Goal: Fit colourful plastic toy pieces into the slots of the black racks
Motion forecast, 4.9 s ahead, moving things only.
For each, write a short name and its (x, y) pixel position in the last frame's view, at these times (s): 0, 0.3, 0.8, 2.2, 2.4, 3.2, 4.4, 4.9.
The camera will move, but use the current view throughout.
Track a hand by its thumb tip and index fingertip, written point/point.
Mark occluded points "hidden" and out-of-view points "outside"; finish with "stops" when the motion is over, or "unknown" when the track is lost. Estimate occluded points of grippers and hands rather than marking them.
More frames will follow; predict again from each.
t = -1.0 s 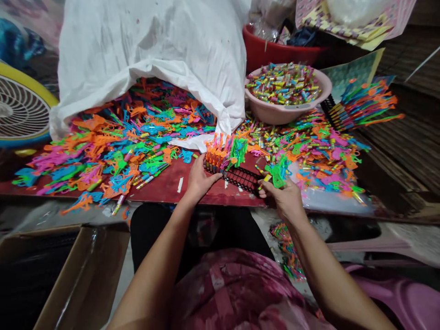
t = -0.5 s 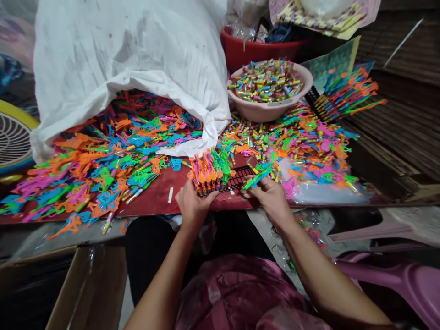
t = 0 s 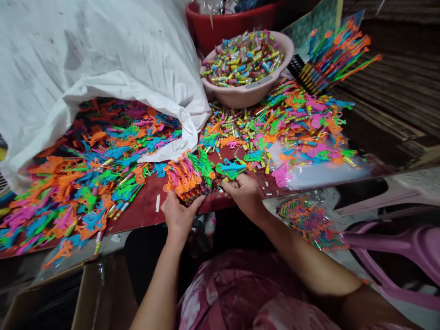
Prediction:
black slotted rack with colourful toy pieces: (199, 183) (199, 181) (204, 181) (203, 180) (201, 179) (201, 179) (181, 186) (181, 183)
bunch of green and blue plastic toy pieces: (231, 170) (230, 175) (224, 178) (208, 179) (210, 178) (207, 179) hidden hidden
right hand: (223, 182)/(228, 190) (222, 186)/(229, 198) (220, 189)/(220, 194) (217, 186)/(214, 187) (217, 187)/(214, 188) (214, 191)/(213, 190) (268, 162)/(263, 162) (251, 162)/(258, 164)

